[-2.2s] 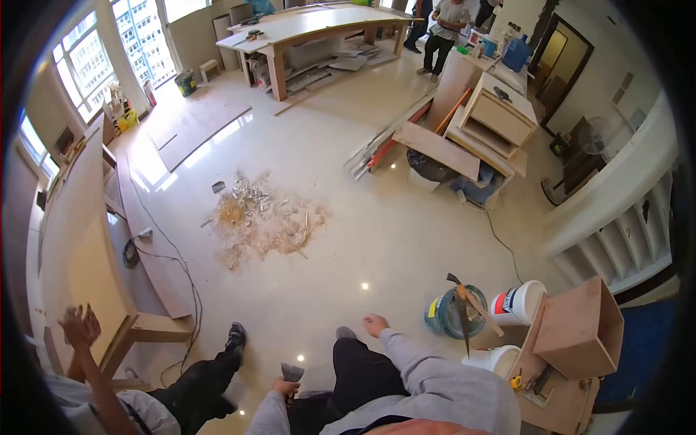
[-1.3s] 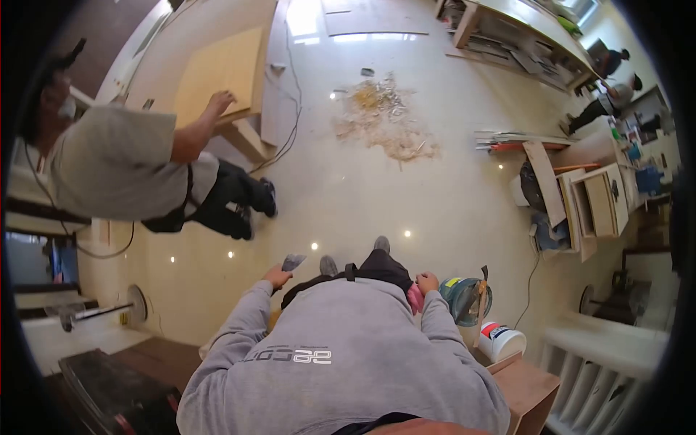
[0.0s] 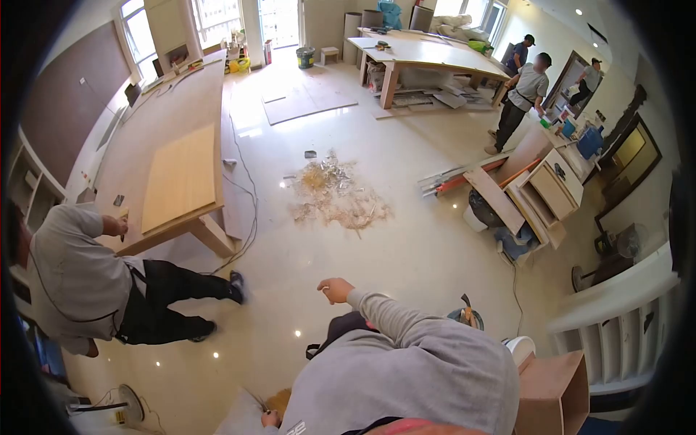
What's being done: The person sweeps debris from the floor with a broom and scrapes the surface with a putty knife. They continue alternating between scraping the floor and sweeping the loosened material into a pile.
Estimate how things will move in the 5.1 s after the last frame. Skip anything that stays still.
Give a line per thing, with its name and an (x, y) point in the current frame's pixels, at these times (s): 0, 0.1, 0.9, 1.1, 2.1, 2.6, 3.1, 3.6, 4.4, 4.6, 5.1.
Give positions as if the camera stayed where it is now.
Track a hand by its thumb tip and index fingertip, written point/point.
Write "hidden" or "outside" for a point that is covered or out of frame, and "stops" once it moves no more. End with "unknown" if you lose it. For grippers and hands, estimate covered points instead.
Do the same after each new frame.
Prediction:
metal putty knife: (261, 407) (265, 413) (263, 419) (288, 422) outside (251, 416) (306, 409) (351, 415) outside outside (179, 434)
straw broom with white handle: (280, 400) (280, 400) (280, 400) (280, 400) outside (267, 415) (270, 359) (217, 328) (219, 331) (232, 309) (145, 370)
left hand: (274, 406)/(276, 411) (275, 412)/(271, 414) (273, 418)/(281, 423) (294, 420)/(302, 423) outside (269, 420)/(269, 423) (311, 402)/(318, 407) (360, 406)/(368, 408) outside outside (186, 433)/outside
right hand: (326, 294)/(319, 288) (327, 295)/(318, 289) (248, 309)/(245, 307) (235, 316)/(232, 314) (184, 338)/(184, 338) (260, 396)/(271, 394) (260, 335)/(263, 336) (224, 321)/(223, 320) (222, 336)/(224, 334) (226, 321)/(227, 320) (140, 373)/(142, 368)

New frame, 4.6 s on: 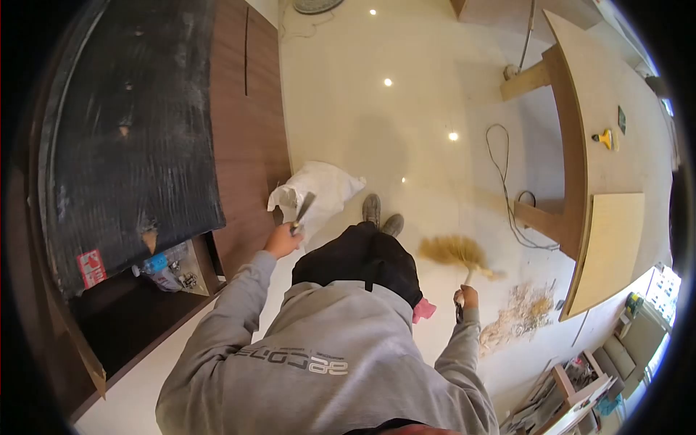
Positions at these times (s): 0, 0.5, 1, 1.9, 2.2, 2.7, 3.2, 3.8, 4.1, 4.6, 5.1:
metal putty knife: (302, 211) (295, 159) (273, 98) (291, 58) (303, 56) (331, 42) (321, 37) (330, 35) (350, 92) (473, 112) (511, 160)
straw broom with white handle: (470, 269) (412, 120) (313, 35) outside (441, 29) (487, 127) (456, 48) (506, 216) (518, 246) (492, 265) (533, 312)
left hand: (303, 234)/(297, 231) (301, 181)/(296, 180) (273, 107)/(267, 109) (293, 68)/(287, 71) (300, 66)/(293, 67) (330, 52)/(322, 52) (313, 47)/(309, 45) (320, 45)/(316, 42) (342, 101)/(337, 100) (461, 126)/(458, 121) (502, 169)/(498, 163)
right hand: (462, 285)/(463, 287) (428, 207)/(433, 188) (330, 50)/(332, 49) (440, 15)/(440, 18) (442, 53)/(444, 57) (477, 146)/(478, 155) (448, 69)/(450, 75) (484, 230)/(484, 232) (489, 269)/(492, 265) (478, 307)/(480, 298) (522, 341)/(522, 334)

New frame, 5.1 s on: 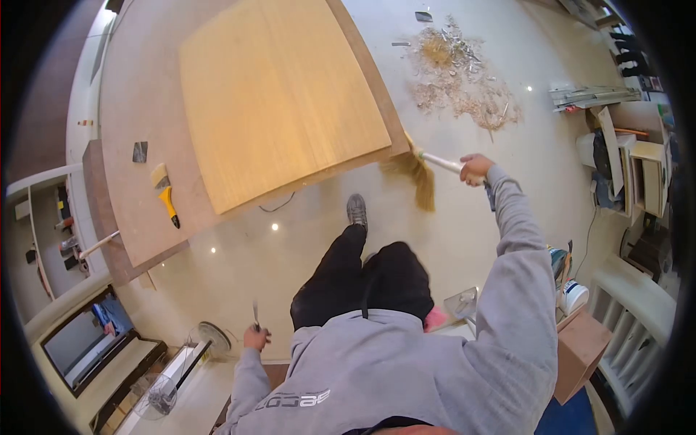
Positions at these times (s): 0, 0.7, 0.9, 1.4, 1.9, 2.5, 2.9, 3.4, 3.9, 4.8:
metal putty knife: (256, 318) (357, 299) (377, 289) (382, 284) (399, 227) (453, 157) (440, 160) (445, 197) (422, 141) (351, 19)
straw broom with white handle: (422, 156) (439, 76) (420, 88) (440, 29) (389, 41) outside outside outside outside outside
left hand: (266, 331)/(264, 332) (374, 310)/(370, 314) (395, 297)/(390, 302) (400, 294)/(397, 296) (424, 234)/(422, 239) (472, 154)/(472, 163) (463, 164)/(464, 169) (471, 202)/(468, 217) (475, 208)/(472, 219) (394, 25)/(386, 26)
right hand: (464, 179)/(459, 162) (501, 128)/(488, 118) (469, 104)/(457, 101) (489, 70)/(478, 64) (435, 52)/(429, 52) outside outside (467, 16)/(465, 15) outside outside

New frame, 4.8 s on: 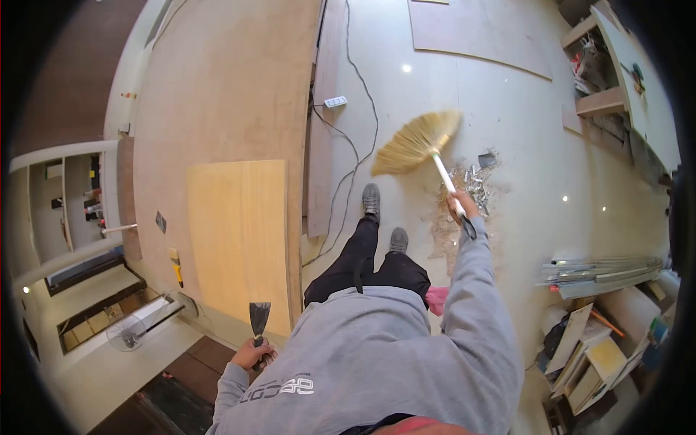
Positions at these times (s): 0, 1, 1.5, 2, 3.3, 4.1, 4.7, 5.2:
metal putty knife: (259, 323) (264, 115) (282, 62) (287, 14) (416, 91) outside (536, 4) (584, 48)
straw broom with white handle: (435, 156) (397, 45) (499, 65) outside outside outside outside outside
left hand: (271, 348)/(265, 349) (272, 138)/(261, 140) (293, 77)/(287, 79) (298, 17)/(292, 19) (443, 91)/(444, 94) outside outside/(544, 0) (585, 38)/(585, 38)
right hand: (452, 193)/(451, 192) (430, 80)/(430, 79) (513, 98)/(512, 99) outside outside outside outside outside

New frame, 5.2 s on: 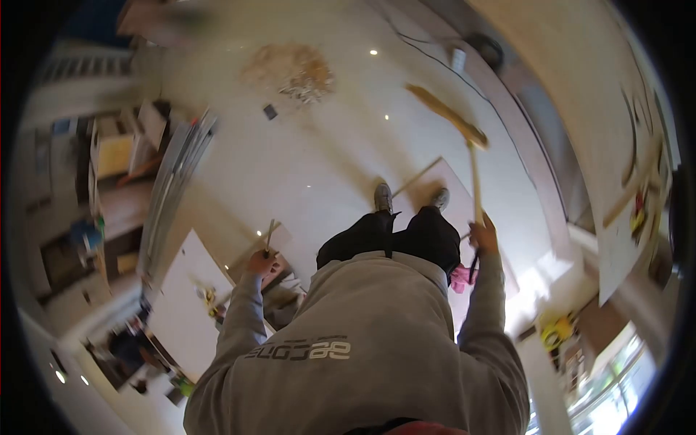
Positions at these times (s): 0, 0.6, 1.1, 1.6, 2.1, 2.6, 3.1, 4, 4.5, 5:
metal putty knife: (269, 239) (286, 264) (305, 269) (263, 224) (256, 246) (254, 227) (294, 186) (373, 207) (348, 290) (391, 286)
straw broom with white handle: (471, 145) (453, 146) (330, 71) (343, 99) (243, 91) (211, 76) (215, 70) (228, 112) (237, 251) (248, 198)
left hand: (273, 258)/(274, 258) (295, 285)/(297, 285) (315, 285)/(317, 287) (270, 234)/(273, 237) (263, 253)/(263, 256) (262, 228)/(263, 231) (306, 183)/(310, 186) (386, 197)/(390, 197) (354, 281)/(358, 281) (402, 279)/(407, 278)
right hand: (472, 224)/(478, 208) (431, 160)/(430, 155) (371, 81)/(369, 84) (346, 109)/(349, 106) (238, 79)/(240, 77) (229, 62)/(227, 67) (242, 36)/(244, 41) (247, 96)/(245, 91) (240, 217)/(242, 215) (246, 172)/(246, 169)

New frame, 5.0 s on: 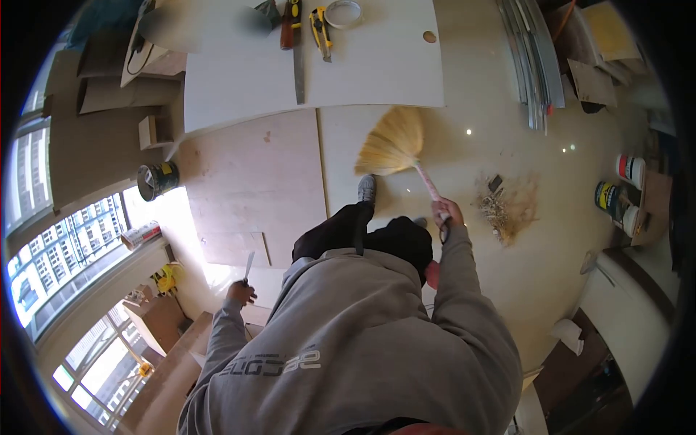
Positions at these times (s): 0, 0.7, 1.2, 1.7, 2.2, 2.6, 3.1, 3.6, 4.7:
metal putty knife: (248, 269) (288, 295) (267, 296) (236, 320) (221, 301) (220, 294) (251, 297) (241, 283) (244, 235)
straw broom with white handle: (416, 164) (399, 173) (173, 167) (156, 146) (201, 130) (251, 118) (334, 118) (351, 149) (472, 200)
left hand: (252, 289)/(252, 289) (295, 312)/(295, 313) (277, 309)/(279, 310) (242, 322)/(246, 323) (227, 305)/(229, 306) (228, 300)/(229, 301) (261, 305)/(261, 307) (249, 296)/(249, 297) (249, 255)/(247, 256)
right hand: (439, 197)/(441, 201) (455, 254)/(455, 232) (223, 189)/(222, 173) (179, 145)/(183, 142) (233, 135)/(236, 126) (299, 134)/(299, 123) (395, 153)/(397, 139) (393, 237)/(401, 222) (450, 239)/(456, 238)

